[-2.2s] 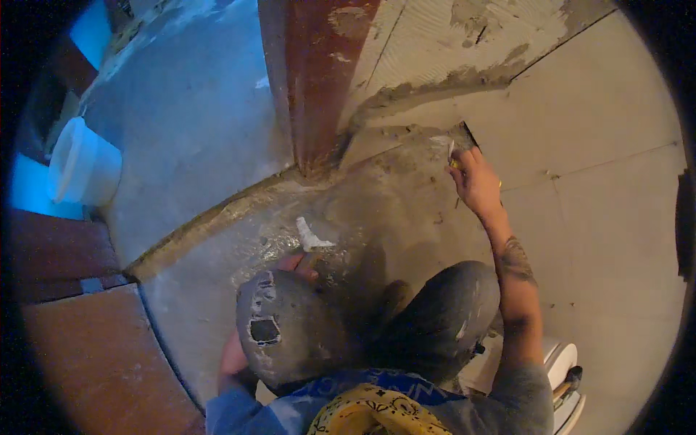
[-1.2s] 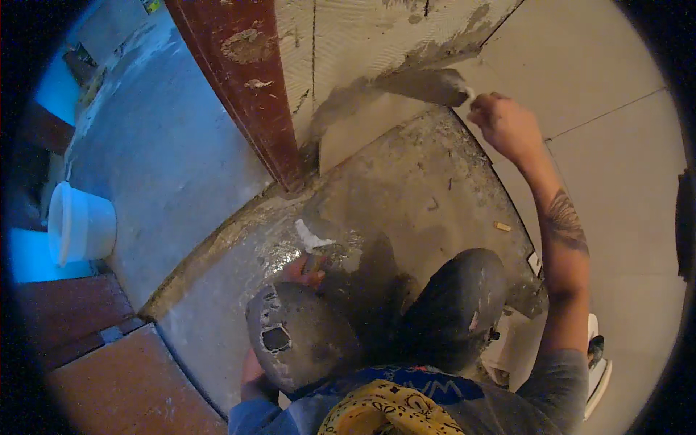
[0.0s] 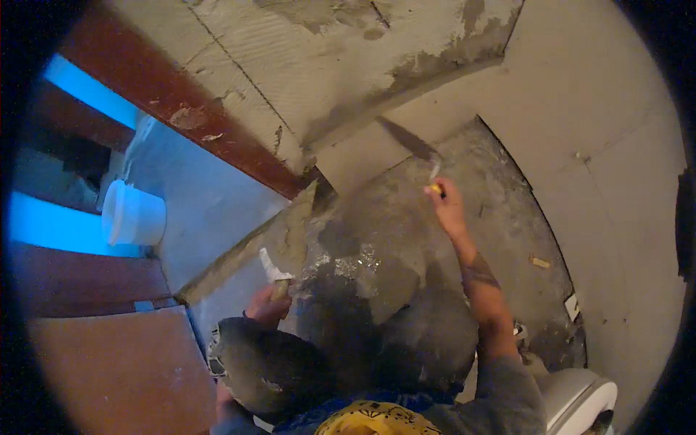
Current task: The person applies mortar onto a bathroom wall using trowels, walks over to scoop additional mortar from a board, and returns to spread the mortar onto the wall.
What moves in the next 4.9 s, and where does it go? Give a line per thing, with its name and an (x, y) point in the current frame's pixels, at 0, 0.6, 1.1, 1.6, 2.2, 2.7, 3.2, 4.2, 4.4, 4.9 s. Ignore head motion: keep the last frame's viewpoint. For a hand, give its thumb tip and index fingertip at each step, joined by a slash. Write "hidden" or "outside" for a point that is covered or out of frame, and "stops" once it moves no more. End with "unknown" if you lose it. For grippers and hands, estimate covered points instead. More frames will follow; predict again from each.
trowel with yellow and blue handle: (425, 152) (407, 72) (431, 157) (382, 48) (417, 64) (427, 209) (395, 141) (382, 106) (374, 79) (402, 41)
large trowel with wooden handle: (283, 256) (305, 240) (321, 178) (322, 173) (328, 198) (329, 214) (317, 241) stops
left hand: (289, 296)/(290, 282) (298, 282)/(300, 274) (307, 227)/(306, 220) (305, 223)/(303, 218) (305, 241)/(304, 235) (318, 260)/(324, 250) (303, 285)/(308, 276) stops
right hand: (426, 189)/(433, 183) (439, 104)/(442, 91) (464, 180)/(469, 167) (423, 63)/(426, 53) (449, 99)/(456, 90) (448, 229)/(446, 232) (418, 154)/(424, 141) (409, 118)/(414, 106) (404, 91)/(409, 77) (436, 90)/(437, 91)

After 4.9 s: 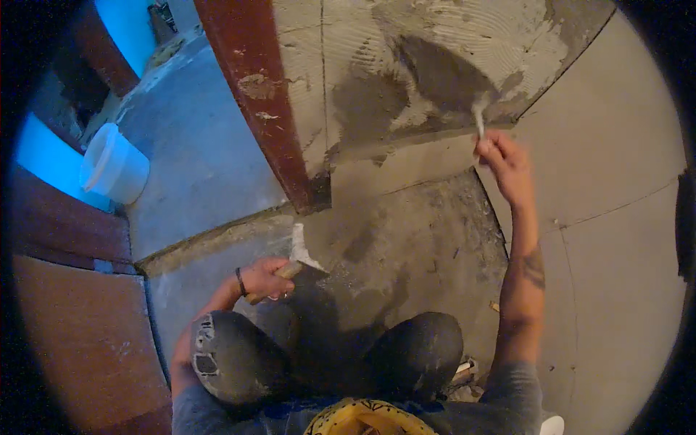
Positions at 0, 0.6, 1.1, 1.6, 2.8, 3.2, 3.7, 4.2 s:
trowel with yellow and blue handle: (464, 90) (436, 247) (404, 171) (471, 206) (341, 219) (362, 247) (453, 299) (447, 238)
large trowel with wooden handle: (315, 244) (287, 236) (269, 254) (312, 250) (221, 262) (255, 267) (334, 208) (321, 198)
left hand: (293, 284)/(294, 277) (276, 282)/(287, 267) (263, 297)/(268, 287) (296, 289)/(296, 283) (215, 312)/(219, 303) (238, 310)/(251, 294) (299, 257)/(307, 243) (295, 260)/(302, 230)
right hand: (478, 145)/(476, 144) (457, 274)/(461, 290) (437, 177)/(456, 173) (509, 230)/(505, 242) (320, 245)/(320, 242) (336, 285)/(345, 278) (431, 312)/(441, 308) (459, 275)/(473, 266)

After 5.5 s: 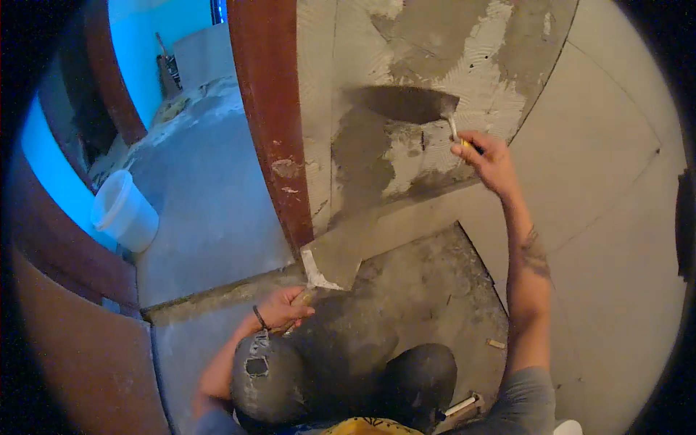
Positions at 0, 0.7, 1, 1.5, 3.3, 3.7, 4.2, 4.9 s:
trowel with yellow and blue handle: (430, 107) (414, 68) (430, 143) outside (371, 424) (282, 377) (207, 88) (137, 58)
large trowel with wooden handle: (326, 266) (329, 268) (331, 265) (333, 273) (41, 222) (49, 128) (59, 121) (61, 144)
left hand: (313, 310)/(308, 306) (316, 312)/(311, 309) (317, 308)/(312, 304) (319, 313)/(313, 311) (34, 294)/(47, 288) (55, 138)/(60, 141) (62, 121)/(62, 129) (68, 135)/(71, 135)
right hand: (456, 145)/(459, 138) (447, 108)/(437, 112) (460, 168)/(464, 160) (494, 35)/(490, 39) (420, 418)/(423, 424) (323, 384)/(323, 398) (208, 89)/(209, 92) (142, 54)/(147, 56)

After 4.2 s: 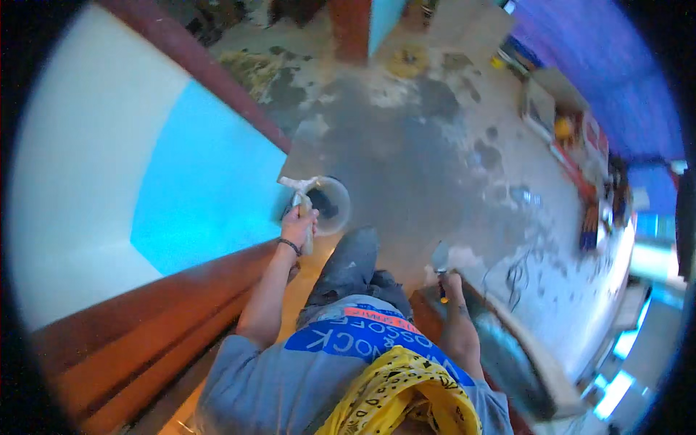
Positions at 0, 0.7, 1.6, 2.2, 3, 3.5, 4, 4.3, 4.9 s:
trowel with yellow and blue handle: (440, 263) (415, 96) (255, 102) (237, 133) (243, 123) (231, 135) (232, 127) (255, 126) (225, 127)
large trowel with wooden handle: (301, 174) (285, 149) (212, 174) (206, 183) (205, 180) (204, 181) (202, 176) (206, 180) hidden
left hand: (316, 207)/(312, 205) (303, 160)/(309, 167) (226, 161)/(229, 161) (219, 174)/(223, 177) (216, 170)/(220, 173) stops
right hand: (439, 271)/(437, 276) (426, 118)/(428, 122) (261, 102)/(265, 102) (237, 130)/(243, 131) (246, 112)/(246, 115) (232, 133)/(235, 134) (242, 123)/(239, 122) (257, 118)/(260, 118) (239, 128)/(236, 129)

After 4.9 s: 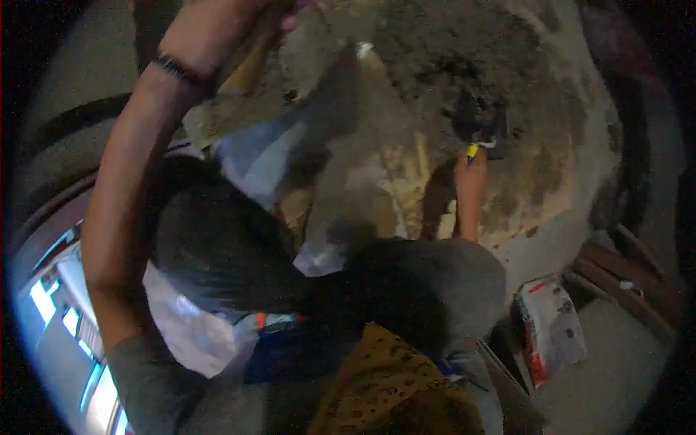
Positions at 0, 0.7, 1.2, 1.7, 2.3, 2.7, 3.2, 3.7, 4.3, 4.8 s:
trowel with yellow and blue handle: (492, 130) (452, 177) (453, 111) (527, 135) (457, 148) (494, 126) (533, 153) (523, 140) (640, 231) hidden
large trowel with wooden handle: hidden hidden outside (436, 88) (478, 95) (459, 67) (432, 61) (427, 90) (433, 63) hidden
left hand: outside outside (320, 39)/(317, 33) (401, 122)/(395, 120) (445, 143)/(447, 129) (415, 113)/(410, 101) (399, 103)/(398, 79) (394, 127)/(396, 102) (392, 108)/(383, 100) unknown
right hand: (459, 147)/(466, 140) (447, 200)/(452, 198) (460, 121)/(447, 124) (493, 160)/(494, 150) (435, 169)/(446, 161) (505, 165)/(487, 145) (492, 170)/(485, 167) (510, 181)/(518, 187) (576, 144)/(576, 163) unknown

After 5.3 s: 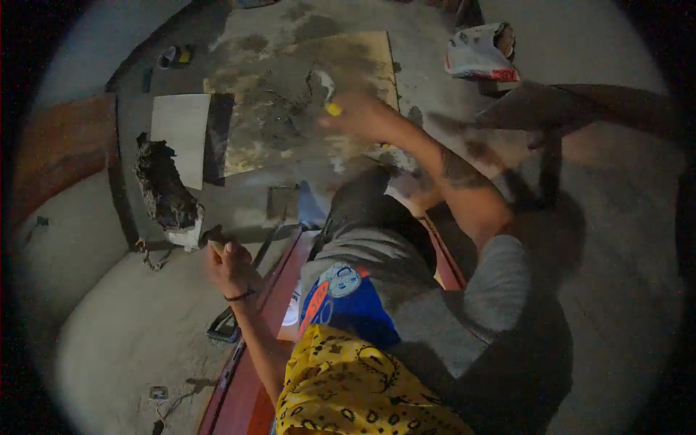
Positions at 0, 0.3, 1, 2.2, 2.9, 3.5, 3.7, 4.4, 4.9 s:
trowel with yellow and blue handle: (310, 82) (320, 78) (347, 70) (370, 189) (354, 182) (321, 252) (313, 279) (239, 345) (227, 364)
large trowel with wooden handle: (183, 225) (197, 215) (244, 201) (362, 381) (359, 388) (354, 376) (352, 373) (284, 382) (259, 384)
left hand: (228, 238)/(222, 225) (242, 233)/(238, 226) (280, 219)/(278, 225) (385, 369)/(376, 367) (383, 374)/(372, 372) (368, 372)/(361, 368) (369, 367)/(366, 364) (293, 382)/(292, 380) (268, 381)/(266, 379)
right hand: (325, 118)/(340, 108) (335, 115)/(346, 103) (365, 92)/(369, 85) (387, 204)/(392, 191) (369, 200)/(376, 188) (342, 250)/(339, 236) (335, 274)/(331, 262) (252, 346)/(248, 340) (237, 362)/(239, 360)

